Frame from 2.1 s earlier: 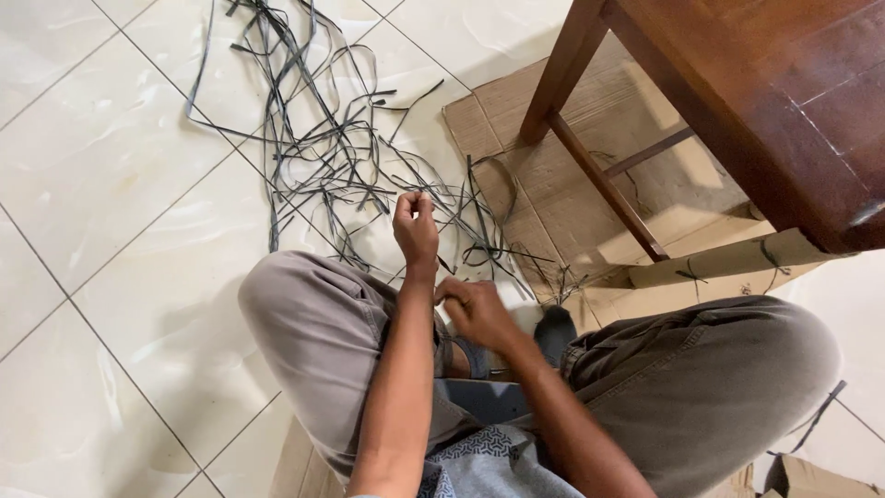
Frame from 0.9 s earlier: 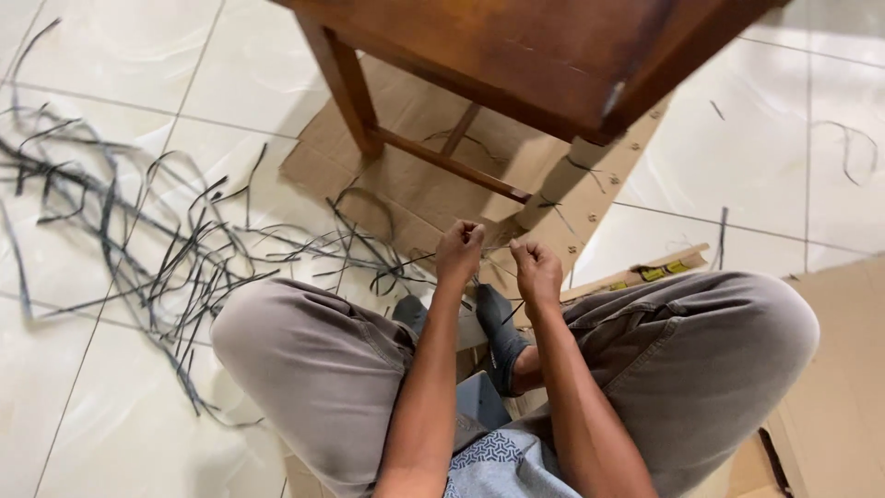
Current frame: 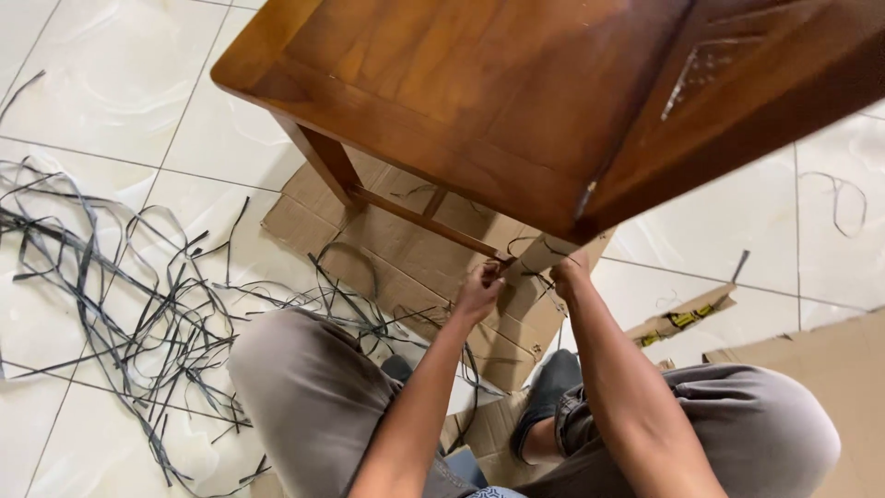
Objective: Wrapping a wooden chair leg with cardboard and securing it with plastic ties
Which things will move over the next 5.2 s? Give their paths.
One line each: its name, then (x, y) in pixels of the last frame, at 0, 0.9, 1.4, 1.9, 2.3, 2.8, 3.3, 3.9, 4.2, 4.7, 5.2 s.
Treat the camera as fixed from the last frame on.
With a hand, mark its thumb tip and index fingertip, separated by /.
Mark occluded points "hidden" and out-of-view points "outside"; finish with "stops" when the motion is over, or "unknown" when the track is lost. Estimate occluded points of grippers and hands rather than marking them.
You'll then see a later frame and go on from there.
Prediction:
black plastic tie: (526, 273) (513, 273) (528, 290) (514, 317) (511, 325) (522, 320) (522, 316) (539, 297) (536, 294) (533, 295) (511, 283)
left hand: (502, 279)/(494, 274) (483, 276)/(482, 277) (498, 311)/(497, 313) (512, 313)/(510, 317) (515, 314)/(510, 317) (527, 312)/(518, 311) (516, 319)/(513, 313) (499, 308)/(495, 303) (498, 306)/(494, 302) (498, 303)/(495, 301) (497, 297)/(494, 293)
right hand: (582, 230)/(581, 235) (553, 229)/(549, 237) (543, 290)/(542, 294) (514, 328)/(509, 330) (509, 335)/(507, 335) (532, 325)/(529, 319) (531, 329)/(528, 322) (554, 313)/(550, 312) (551, 311)/(549, 310) (554, 290)/(554, 287) (539, 263)/(538, 257)

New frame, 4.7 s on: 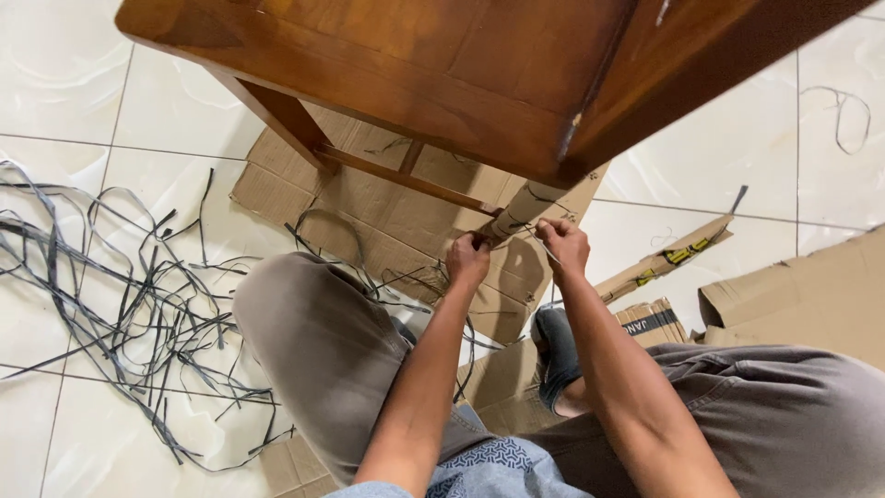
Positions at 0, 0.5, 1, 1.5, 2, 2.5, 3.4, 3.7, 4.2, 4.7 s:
black plastic tie: (520, 232) (497, 223) (496, 220) (510, 229) (504, 243) (502, 229) (508, 232) (501, 233) stops
left hand: (485, 245)/(482, 243) (483, 237)/(480, 234) (486, 235)/(487, 231) (488, 243)/(487, 248) (494, 249)/(497, 248) (486, 227)/(484, 233) (502, 240)/(498, 245) (492, 239)/(485, 240) (476, 234)/(472, 232) (476, 237)/(476, 237)
right hand: (541, 225)/(541, 223) (524, 199)/(523, 194) (537, 181)/(538, 180) (520, 225)/(526, 230) (507, 242)/(505, 237) (510, 240)/(508, 241) (507, 240)/(506, 240) (505, 241)/(507, 238) (515, 228)/(522, 235) (522, 231)/(528, 241)

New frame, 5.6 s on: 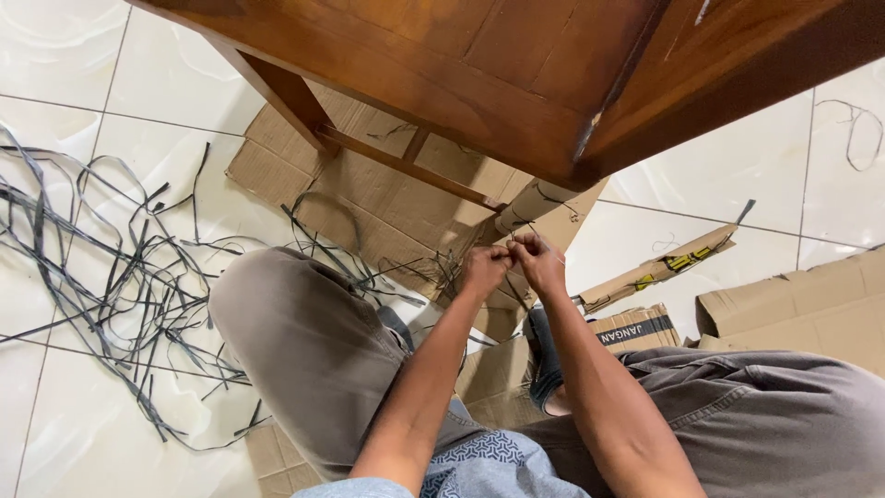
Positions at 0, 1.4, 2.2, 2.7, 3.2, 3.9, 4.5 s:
left hand: (509, 264)/(510, 257) (507, 238)/(503, 244) (508, 227)/(510, 238) (504, 235)/(506, 247) (514, 238)/(504, 244) (514, 238)/(507, 249) (500, 237)/(501, 240)

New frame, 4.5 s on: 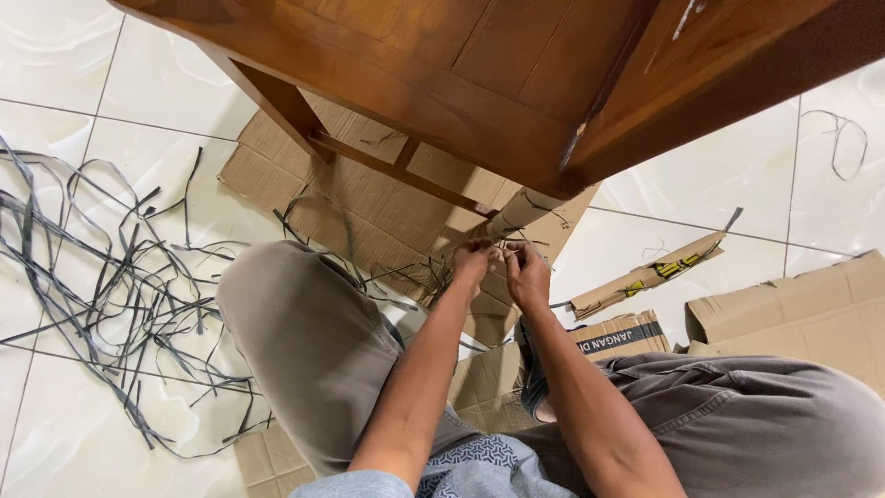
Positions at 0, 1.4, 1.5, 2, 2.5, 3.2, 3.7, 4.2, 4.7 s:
wooden chair: (467, 69) (467, 69) (467, 69) (467, 69) (467, 69) (470, 28) outside (467, 22) (460, 54)
black plastic tie: (499, 245) (507, 239) (507, 239) (506, 238) (550, 198) stops
left hand: (493, 244)/(494, 247) (472, 229)/(468, 235) (473, 227)/(470, 232) (466, 217)/(465, 220) (287, 108)/(293, 94) outside outside (273, 53)/(284, 49) (288, 129)/(295, 126)
right hand: (507, 254)/(505, 250) (533, 243)/(528, 254) (536, 244)/(530, 255) (564, 223)/(559, 235) (668, 159)/(653, 116) (609, 97)/(720, 60) outside outside outside

